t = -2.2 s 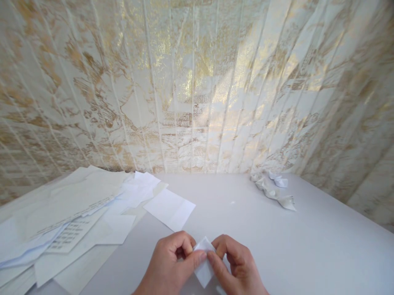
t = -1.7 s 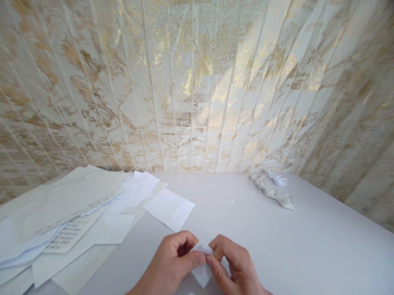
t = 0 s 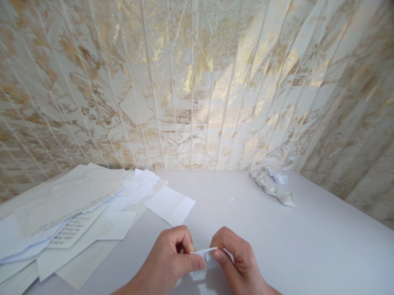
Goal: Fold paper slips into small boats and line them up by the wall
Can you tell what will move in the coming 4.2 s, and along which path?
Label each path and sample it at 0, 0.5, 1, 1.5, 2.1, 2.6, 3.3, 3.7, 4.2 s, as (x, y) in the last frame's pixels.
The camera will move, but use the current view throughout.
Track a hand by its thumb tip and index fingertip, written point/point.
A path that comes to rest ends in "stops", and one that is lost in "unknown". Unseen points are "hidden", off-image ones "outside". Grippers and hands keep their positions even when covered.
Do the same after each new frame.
small folded white paper: (204, 255) (199, 256) (205, 254) (204, 253) (207, 244) (206, 244) (205, 241) (203, 237) (198, 244)
left hand: (205, 259)/(187, 259) (210, 251)/(196, 260) (208, 249)/(190, 256) (203, 239)/(190, 254) (206, 243)/(194, 255) (200, 236)/(192, 257) (205, 239)/(203, 259) (191, 220)/(199, 240) (201, 246)/(199, 231)
right hand: (216, 249)/(214, 264) (207, 248)/(216, 266) (212, 243)/(219, 265) (211, 241)/(221, 261) (216, 233)/(223, 254) (217, 232)/(221, 255) (215, 235)/(216, 256) (218, 244)/(211, 248) (205, 268)/(202, 264)

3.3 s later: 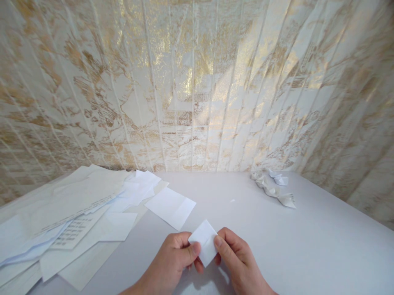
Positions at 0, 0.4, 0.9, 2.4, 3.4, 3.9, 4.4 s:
left hand: (206, 241)/(204, 260) (192, 222)/(200, 241) (202, 247)/(200, 233) (196, 241)/(200, 239) (197, 246)/(193, 251) (199, 240)/(190, 250) (199, 239)/(190, 232)
right hand: (216, 236)/(217, 258) (219, 245)/(213, 249) (206, 269)/(203, 266) (212, 238)/(211, 248) (212, 245)/(217, 251) (211, 241)/(217, 253) (211, 239)/(219, 252)

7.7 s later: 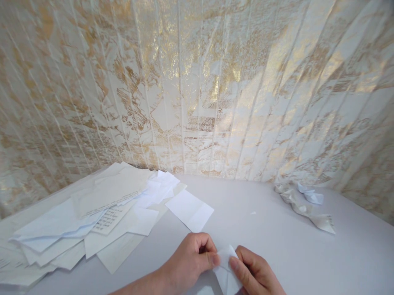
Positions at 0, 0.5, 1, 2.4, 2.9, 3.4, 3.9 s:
small folded white paper: (227, 270) (231, 261) (229, 244) (216, 228) stops
left hand: (224, 257)/(210, 258) (224, 256)/(222, 253) (226, 243)/(217, 248) (211, 233)/(212, 231) (211, 227)/(206, 236) stops
right hand: (230, 258)/(239, 278) (225, 261)/(228, 271) (229, 249)/(226, 254) (219, 237)/(219, 232) (219, 225)/(220, 235) (217, 223)/(222, 234) (216, 223)/(224, 235)

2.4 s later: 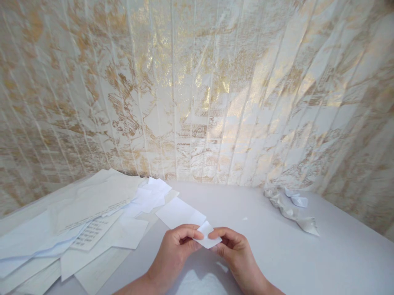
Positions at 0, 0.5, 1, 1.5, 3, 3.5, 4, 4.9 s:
small folded white paper: (207, 236) (206, 234) (206, 234) (205, 236) (208, 242) (202, 245) (202, 253) (206, 241)
left hand: (202, 242)/(204, 240) (202, 236)/(198, 245) (204, 234)/(197, 242) (203, 236)/(196, 245) (208, 248)/(197, 248) (208, 248)/(200, 253) (206, 258)/(200, 265) (211, 236)/(197, 250)
right hand: (210, 245)/(210, 240) (210, 233)/(211, 244) (209, 231)/(214, 243) (208, 231)/(215, 243) (211, 237)/(219, 251) (207, 241)/(212, 258) (201, 249)/(205, 274) (211, 238)/(217, 263)

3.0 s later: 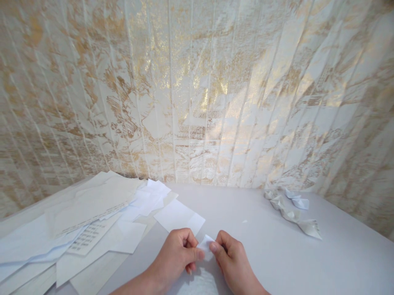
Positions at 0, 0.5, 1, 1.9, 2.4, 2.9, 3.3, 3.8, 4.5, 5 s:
small folded white paper: (206, 246) (200, 249) (201, 258) (204, 245) (205, 237) (204, 240) (202, 241) (200, 243) (200, 252) (203, 266)
left hand: (206, 252)/(195, 252) (206, 253)/(198, 258) (204, 263)/(198, 270) (209, 240)/(195, 254) (201, 232)/(201, 243) (200, 239)/(201, 233) (197, 242)/(197, 228) (191, 241)/(192, 235) (194, 250)/(200, 249) (204, 259)/(208, 260)
right hand: (210, 241)/(218, 256) (206, 245)/(211, 262) (199, 253)/(203, 279) (209, 242)/(215, 268) (212, 236)/(209, 258) (210, 244)/(203, 234) (208, 248)/(202, 236) (209, 252)/(201, 240) (209, 257)/(208, 257) (207, 268)/(210, 265)

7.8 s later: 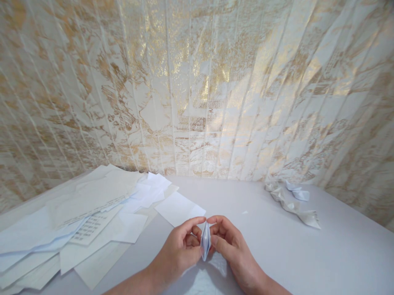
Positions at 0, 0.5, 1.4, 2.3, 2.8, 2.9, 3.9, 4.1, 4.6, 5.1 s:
small folded white paper: (206, 241) (204, 236) (203, 239) (203, 248) (206, 248) (207, 248) (207, 254) (207, 256) (208, 257) (203, 230)
left hand: (208, 249)/(208, 222) (207, 246)/(213, 237) (198, 245)/(201, 250) (208, 234)/(202, 242) (203, 234)/(198, 241) (203, 236)/(197, 242) (200, 243)/(194, 251) (200, 246)/(194, 251) (200, 243)/(198, 253) (193, 224)/(188, 238)
right hand: (209, 236)/(209, 226) (208, 244)/(203, 229) (212, 242)/(213, 248) (206, 238)/(213, 243) (205, 233)/(209, 241) (204, 233)/(207, 241) (209, 240)/(204, 247) (209, 242)/(203, 249) (208, 241)/(205, 248) (211, 224)/(207, 232)

